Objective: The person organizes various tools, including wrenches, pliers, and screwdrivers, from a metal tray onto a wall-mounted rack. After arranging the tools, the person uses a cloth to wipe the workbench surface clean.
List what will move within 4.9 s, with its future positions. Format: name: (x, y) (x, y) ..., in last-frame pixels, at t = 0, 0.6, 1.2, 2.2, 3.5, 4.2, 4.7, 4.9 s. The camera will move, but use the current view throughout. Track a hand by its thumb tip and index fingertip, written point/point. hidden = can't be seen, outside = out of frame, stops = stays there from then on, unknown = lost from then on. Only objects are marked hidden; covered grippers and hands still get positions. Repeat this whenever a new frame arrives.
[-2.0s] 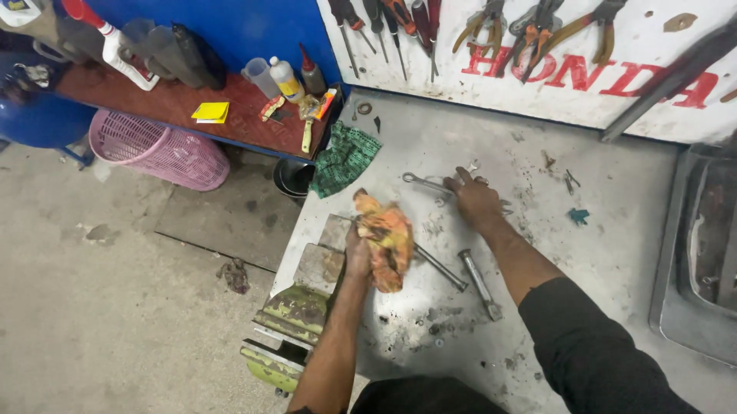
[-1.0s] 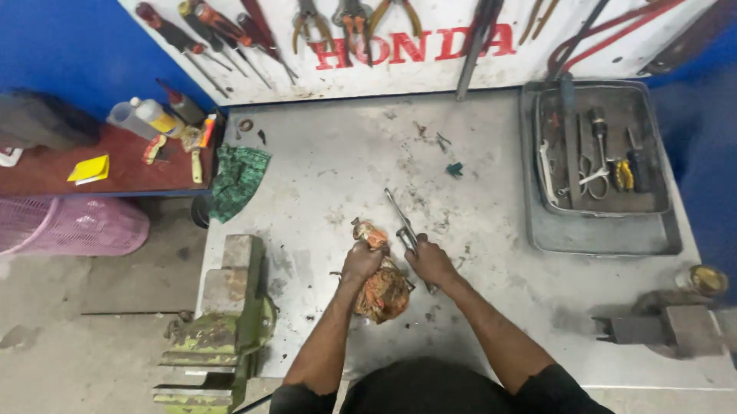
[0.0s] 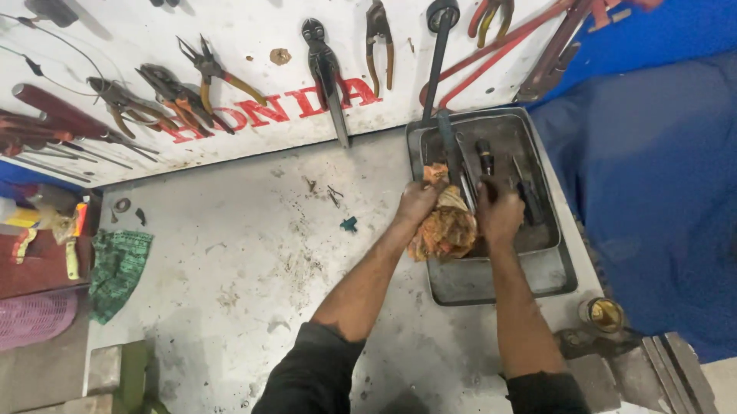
orange stained rag: (444, 225) (377, 272) (350, 343) (351, 371) (252, 188) (329, 245) (334, 254) (322, 258)
green patterned cloth: (117, 270) (117, 270) (117, 270) (117, 270) (111, 270) (207, 277) (268, 270) (289, 235)
small teal scrap: (349, 224) (349, 224) (349, 224) (349, 224) (349, 224) (349, 224) (349, 224) (311, 292)
left hand: (451, 178)/(442, 188) (366, 243)/(372, 248) (352, 373)/(355, 351) outside (134, 255)/(87, 257) (212, 277)/(163, 269) (271, 290)/(270, 264) (294, 256)/(300, 231)
right hand: (485, 187)/(487, 185) (386, 319)/(382, 294) (367, 314)/(365, 331) (325, 373)/(353, 344) (259, 188)/(252, 167) (333, 244)/(341, 227) (341, 253)/(353, 242) (328, 252)/(337, 232)

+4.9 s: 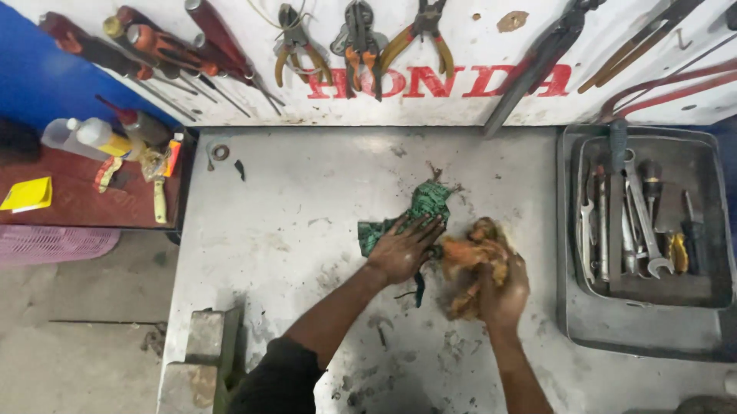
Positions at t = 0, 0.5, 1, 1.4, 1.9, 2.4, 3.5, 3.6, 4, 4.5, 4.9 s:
orange stained rag: (477, 265) (455, 170) (438, 260) (445, 177) (414, 275) (386, 147) (261, 164) (233, 156) (185, 167) (231, 236) (373, 221)
green patterned cloth: (409, 221) (414, 146) (399, 225) (350, 225) (317, 263) (304, 263) (304, 291) (304, 291) (304, 291) (308, 304) (335, 277)
small teal scrap: (419, 286) (420, 270) (420, 254) (420, 241) hidden hidden hidden hidden hidden hidden (423, 305)
small black scrap: (240, 169) (240, 169) (240, 169) (240, 169) (240, 169) (240, 169) (240, 169) (239, 177) (237, 211) (233, 264) (231, 268)
left hand: (435, 252)/(445, 226) (442, 159)/(448, 144) (428, 268)/(429, 231) (376, 240)/(367, 211) (346, 283)/(332, 257) (327, 279)/(314, 254) (218, 214)/(196, 203) (213, 224)/(192, 213) (203, 290)/(196, 281) (244, 330)/(238, 320) (307, 327)/(296, 307)
right hand: (485, 259)/(502, 239) (455, 160)/(458, 129) (428, 265)/(424, 234) (440, 177)/(444, 143) (409, 289)/(403, 258) (389, 156)/(386, 127) (253, 179)/(248, 149) (225, 172)/(218, 143) (194, 181)/(158, 160) (240, 255)/(224, 224) (381, 237)/(373, 207)

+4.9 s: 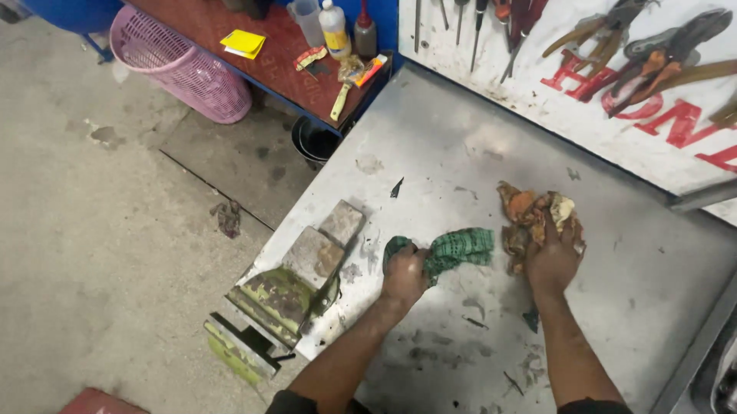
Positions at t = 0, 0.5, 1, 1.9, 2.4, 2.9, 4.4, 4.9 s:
orange stained rag: (536, 221) (423, 178) (362, 362) outside outside (375, 354) (559, 306) (604, 223)
green patterned cloth: (443, 251) (390, 322) (358, 379) outside outside outside (499, 275) (526, 184)
left hand: (428, 273)/(428, 251) (380, 359)/(372, 344) outside/(342, 413) outside outside outside (582, 340)/(567, 289) (595, 232)/(585, 194)
right hand: (532, 239)/(546, 209) (419, 201)/(415, 168) (375, 382)/(364, 374) outside outside (367, 352)/(361, 331) (522, 311)/(539, 287) (579, 226)/(590, 205)

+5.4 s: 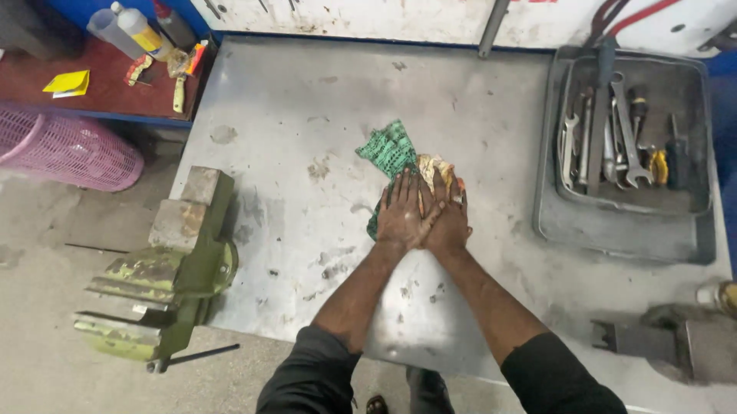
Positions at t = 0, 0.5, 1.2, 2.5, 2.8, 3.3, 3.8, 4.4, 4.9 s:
orange stained rag: (440, 190) (498, 336) (529, 109) (240, 54) (232, 104) (292, 208) (468, 269) (619, 309) (600, 237)
green patterned cloth: (389, 164) (435, 277) (472, 105) (222, 85) (213, 135) (266, 225) (431, 302) (535, 291) (535, 291)
left hand: (442, 206)/(416, 173) (496, 363)/(471, 308) (524, 121)/(507, 95) (252, 72)/(225, 77) (250, 119)/(220, 127) (313, 228)/(274, 227) (440, 301)/(429, 296) (504, 300)/(509, 285) (544, 300)/(590, 298)
right hand: (416, 210)/(420, 179) (456, 341)/(478, 313) (492, 114)/(515, 102) (237, 84)/(229, 66) (235, 138)/(221, 121) (295, 246)/(281, 226) (467, 288)/(451, 258) (666, 285)/(610, 282) (589, 237)/(614, 227)

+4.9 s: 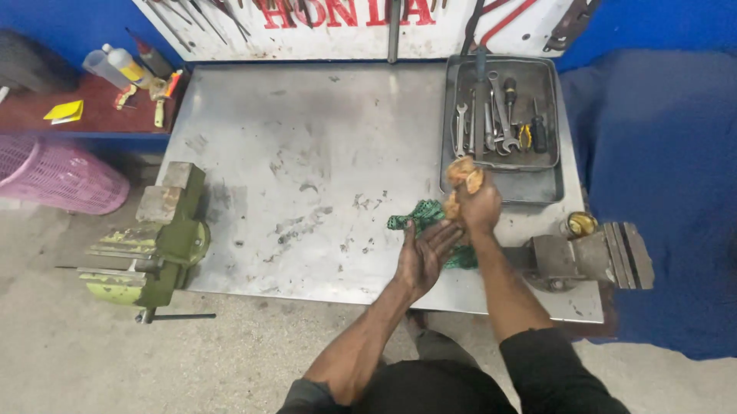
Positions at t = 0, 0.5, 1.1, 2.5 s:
orange stained rag: (463, 184) (387, 203) (424, 206) (495, 152)
left hand: (408, 218)/(443, 216) (394, 187)/(374, 201) (418, 185)/(411, 203) (396, 192)/(394, 192)
right hand: (456, 185)/(473, 177) (435, 231)/(424, 215) (458, 219)/(461, 219) (482, 73)/(485, 75)

